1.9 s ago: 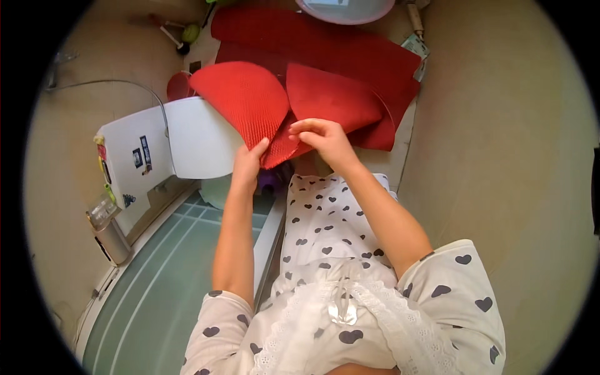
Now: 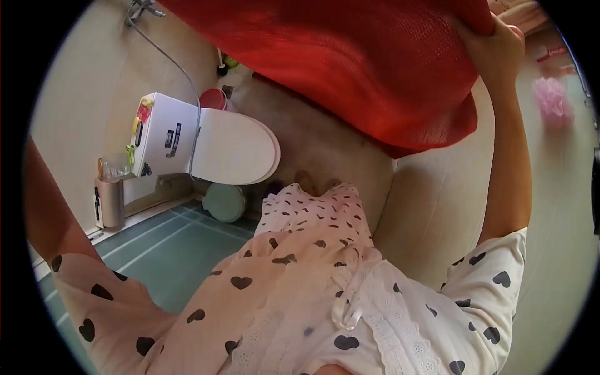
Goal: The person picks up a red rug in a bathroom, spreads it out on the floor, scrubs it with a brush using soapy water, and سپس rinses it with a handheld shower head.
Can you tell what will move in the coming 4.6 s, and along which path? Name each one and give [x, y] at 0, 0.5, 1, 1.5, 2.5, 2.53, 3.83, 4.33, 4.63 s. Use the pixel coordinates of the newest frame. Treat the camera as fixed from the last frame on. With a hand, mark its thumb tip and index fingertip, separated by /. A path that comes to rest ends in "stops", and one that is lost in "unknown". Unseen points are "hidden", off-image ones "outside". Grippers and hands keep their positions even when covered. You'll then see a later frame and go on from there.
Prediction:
red rubber mat: [356, 66] [331, 76] [338, 57] [342, 70] [378, 30] [376, 34] [369, 91] stops
right hand: [452, 17]/[466, 6] [411, 29]/[419, 19] [431, 64]/[437, 60] [420, 106]/[421, 104] [476, 53]/[487, 52] [470, 72]/[479, 67] [314, 341]/[310, 344] [322, 363]/[338, 365] [332, 370]/[346, 369]

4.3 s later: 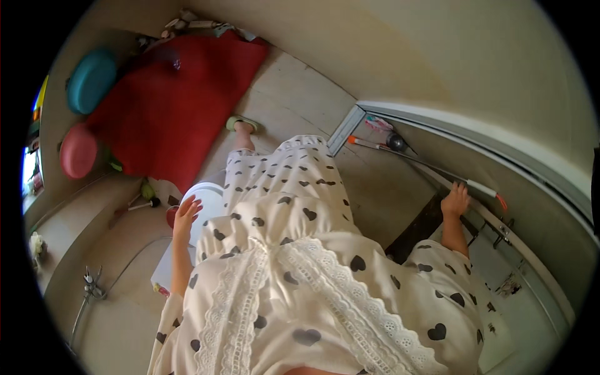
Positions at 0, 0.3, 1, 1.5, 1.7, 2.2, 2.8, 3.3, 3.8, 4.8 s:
long-handled scrub brush with orange bristles: [422, 163] [422, 163] [410, 191] [348, 165] [323, 155] [318, 97] [262, 149] [252, 113] [229, 101] [178, 126]
left hand: [195, 203]/[195, 197] [167, 222]/[166, 215] [172, 214]/[171, 208] [195, 215]/[195, 208] [198, 228]/[197, 222] [236, 250]/[235, 244] [249, 242]/[248, 238] [274, 237]/[274, 236] [347, 204]/[349, 204] [353, 150]/[356, 153]
right hand: [449, 199]/[457, 184] [461, 190]/[465, 175] [431, 223]/[433, 212] [353, 191]/[355, 174] [335, 175]/[333, 160] [317, 108]/[320, 98] [270, 157]/[271, 152] [259, 105]/[251, 103] [207, 80]/[209, 71] [157, 121]/[155, 110]

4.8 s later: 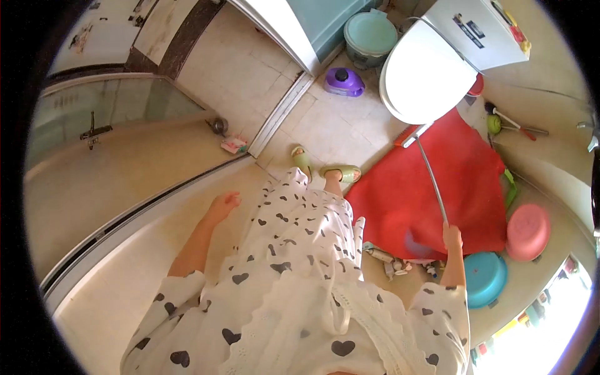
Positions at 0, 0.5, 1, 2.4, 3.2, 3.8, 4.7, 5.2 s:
long-handled scrub brush with orange bristles: [437, 192] [367, 196] [396, 210] [381, 190] [356, 158] [368, 132] [371, 169] [371, 169]
purple detergent bottle: [344, 82] [344, 82] [347, 81] [263, 113] [237, 114] [243, 121] stops
left hand: [238, 202]/[237, 194] [287, 154]/[285, 145] [346, 88]/[351, 79] [251, 121]/[244, 124] [223, 122]/[219, 126] [246, 190]/[235, 176] [235, 191]/[227, 179] [222, 178]/[215, 161]
right hand: [445, 223]/[446, 232] [380, 235]/[379, 245] [396, 267]/[395, 276] [398, 246]/[402, 252] [382, 193]/[388, 201] [380, 159]/[383, 173] [374, 204]/[370, 219] [378, 195]/[381, 205]

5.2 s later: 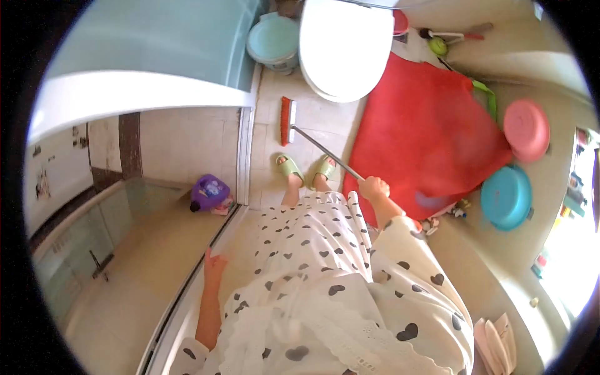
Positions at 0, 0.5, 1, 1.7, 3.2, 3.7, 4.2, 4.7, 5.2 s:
long-handled scrub brush with orange bristles: [337, 161] [376, 186] [421, 150] [429, 119] [451, 144] [462, 85] [455, 81] [463, 91] [468, 85]
left hand: [222, 259]/[208, 248] [222, 244]/[208, 229] [223, 217]/[209, 198] [236, 147]/[230, 134] [253, 125]/[251, 124] [245, 174]/[244, 174] [256, 163]/[253, 160] [257, 172]/[254, 170] [252, 165]/[249, 161]
right hand: [360, 181]/[369, 186] [391, 218]/[394, 225] [427, 168]/[429, 176] [430, 134]/[430, 145] [467, 158]/[473, 166] [482, 95]/[486, 98] [473, 90]/[480, 96] [480, 103]/[484, 112] [481, 95]/[484, 100]

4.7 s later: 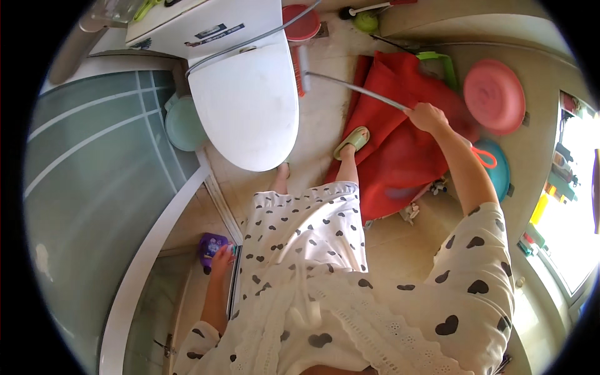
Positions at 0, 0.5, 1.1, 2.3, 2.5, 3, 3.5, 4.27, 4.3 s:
long-handled scrub brush with orange bristles: [382, 99] [390, 83] [368, 182] [372, 137] [355, 98] [344, 120] [357, 130] [387, 110] [386, 109]
left hand: [229, 251]/[228, 247] [223, 251]/[221, 245] [223, 226]/[222, 221] [222, 226]/[221, 220] [223, 237]/[222, 232] [228, 238]/[226, 230] [222, 245]/[219, 238] [240, 239]/[235, 232] [241, 238]/[236, 231]
right hand: [406, 109]/[416, 110] [409, 90]/[417, 90] [373, 216]/[374, 213] [368, 147]/[370, 151] [347, 103]/[349, 109] [335, 134]/[337, 138] [353, 146]/[356, 152] [400, 122]/[404, 125] [398, 119]/[401, 122]

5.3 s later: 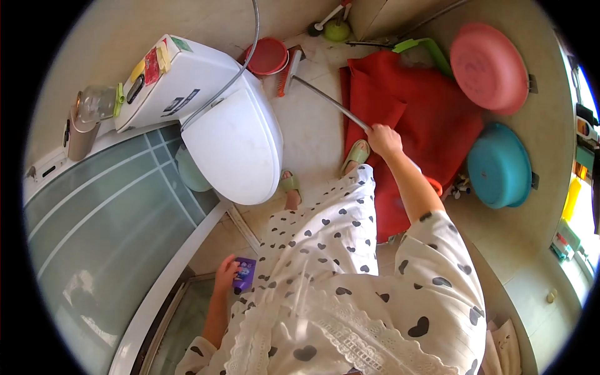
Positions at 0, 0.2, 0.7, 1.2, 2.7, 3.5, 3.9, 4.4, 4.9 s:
long-handled scrub brush with orange bristles: [354, 118] [349, 110] [344, 115] [377, 120] [401, 95] [394, 103] [401, 110] [376, 110] [392, 88]
left hand: [234, 264]/[233, 257] [234, 264]/[232, 258] [239, 265]/[238, 258] [239, 254]/[235, 245] [207, 195]/[209, 190] [192, 206]/[194, 203] [195, 207]/[198, 205] [186, 136]/[191, 126] [183, 176]/[186, 171]
right hand: [368, 131]/[374, 134] [362, 117]/[369, 123] [355, 123]/[364, 127] [391, 138]/[397, 144] [428, 125]/[438, 127] [416, 135]/[424, 139] [420, 142]/[427, 145] [390, 126]/[394, 133] [397, 102]/[398, 111]

